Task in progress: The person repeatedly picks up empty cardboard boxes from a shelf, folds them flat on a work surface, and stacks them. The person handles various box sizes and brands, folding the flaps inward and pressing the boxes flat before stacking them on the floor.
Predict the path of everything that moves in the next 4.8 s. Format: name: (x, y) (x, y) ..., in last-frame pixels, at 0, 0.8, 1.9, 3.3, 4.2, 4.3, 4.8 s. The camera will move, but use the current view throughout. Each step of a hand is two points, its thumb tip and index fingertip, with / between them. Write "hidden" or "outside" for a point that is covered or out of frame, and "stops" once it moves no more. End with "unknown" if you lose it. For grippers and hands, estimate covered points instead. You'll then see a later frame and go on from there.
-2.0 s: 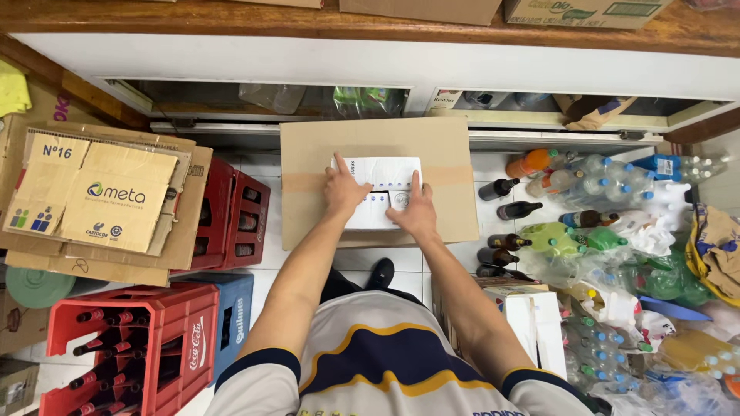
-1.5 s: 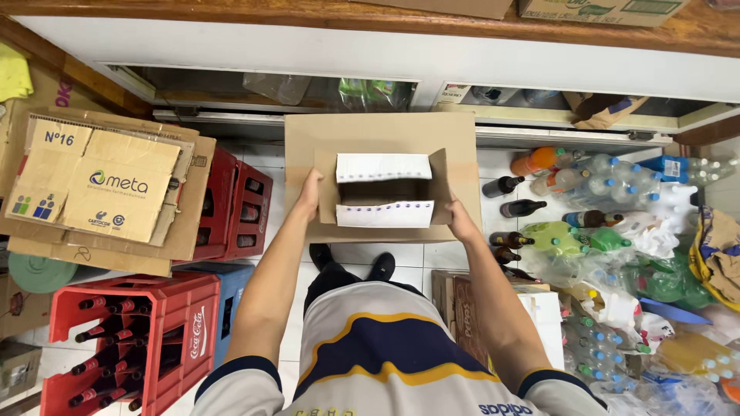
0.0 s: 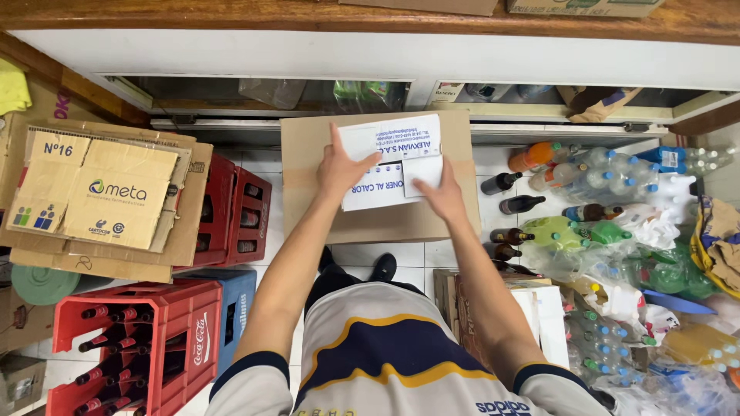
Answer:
white Guaymallen cardboard box: (390, 164) (396, 161) (402, 156) (178, 165) (160, 182) (161, 184) (153, 185)
left hand: (380, 155)/(333, 125) (329, 133)/(344, 139) (343, 140)/(320, 129) (49, 180)/(23, 165) (88, 198)/(58, 165) (91, 199)/(61, 167) (81, 192)/(49, 163)
right hand: (411, 180)/(441, 155) (477, 170)/(465, 156) (449, 172)/(464, 175) (188, 169)/(196, 136) (96, 231)/(113, 184) (99, 231)/(117, 184) (102, 224)/(121, 178)

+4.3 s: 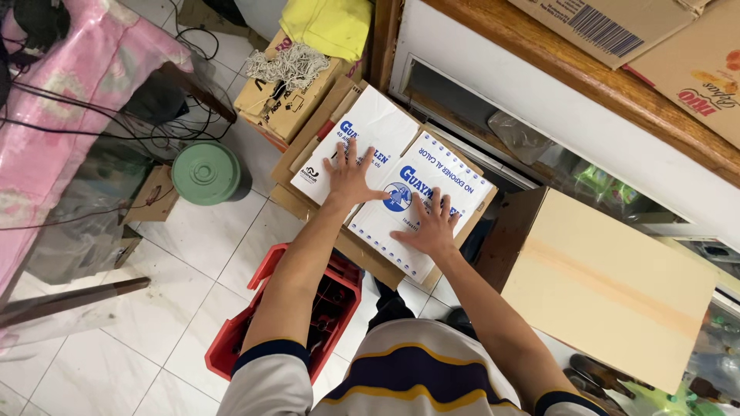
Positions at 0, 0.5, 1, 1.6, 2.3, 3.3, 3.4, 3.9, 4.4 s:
white Guaymallen cardboard box: (391, 180) (385, 178) (370, 174) (364, 167) stops
brown cardboard box with blue Triple logo: hidden hidden hidden outside outside outside outside (680, 329) (662, 335)
left hand: (389, 196)/(372, 149) (396, 192)/(373, 145) (500, 228)/(486, 183) (619, 206)/(593, 166) outside outside outside (648, 324)/(622, 294) (670, 329)/(645, 278)
right hand: (388, 233)/(414, 193) (400, 232)/(425, 192) (529, 264)/(557, 240) (632, 225)/(657, 195) outside outside outside (701, 370)/(739, 346) (667, 363)/(712, 343)

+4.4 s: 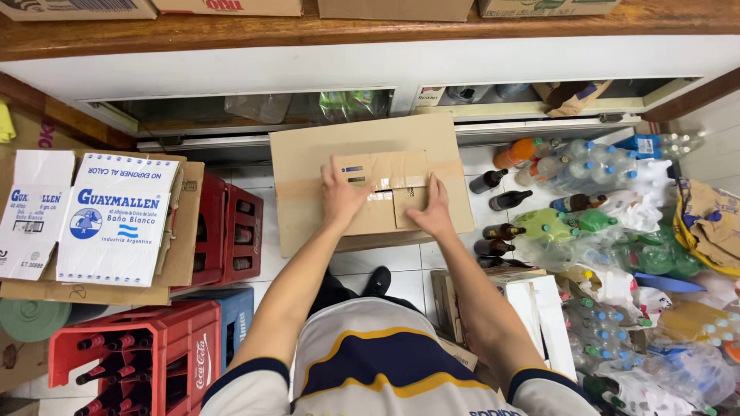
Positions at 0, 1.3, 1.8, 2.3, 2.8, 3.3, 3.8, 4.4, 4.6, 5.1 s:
brown cardboard box with blue Triple logo: (382, 192) (393, 187) (393, 170) (395, 174) (393, 167) (398, 166) (395, 170) (388, 160) (366, 158) (208, 177)
left hand: (372, 184)/(333, 156) (310, 151)/(328, 166) (348, 164)/(337, 156) (389, 165)/(347, 122) (316, 130)/(317, 117) (356, 163)/(352, 131) (327, 147)/(316, 134) (320, 154)/(301, 141) (296, 153)/(262, 128) (120, 175)/(84, 158)
right hand: (408, 211)/(433, 171) (469, 171)/(450, 170) (450, 177)/(445, 167) (401, 195)/(443, 152) (473, 173)/(458, 164) (416, 226)/(430, 203) (452, 197)/(459, 186) (448, 180)/(460, 169) (447, 168)/(459, 150) (305, 171)/(313, 128)

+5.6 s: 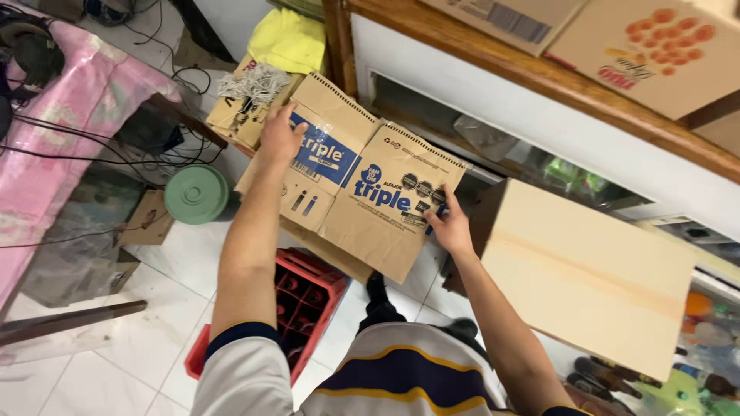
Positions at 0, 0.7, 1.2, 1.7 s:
left hand: (307, 123)/(295, 104) (354, 181)/(336, 142) (351, 181)/(335, 141) (422, 214)/(414, 177)
right hand: (424, 213)/(444, 184) (343, 224)/(362, 189) (349, 226)/(367, 192) (479, 265)/(497, 249)

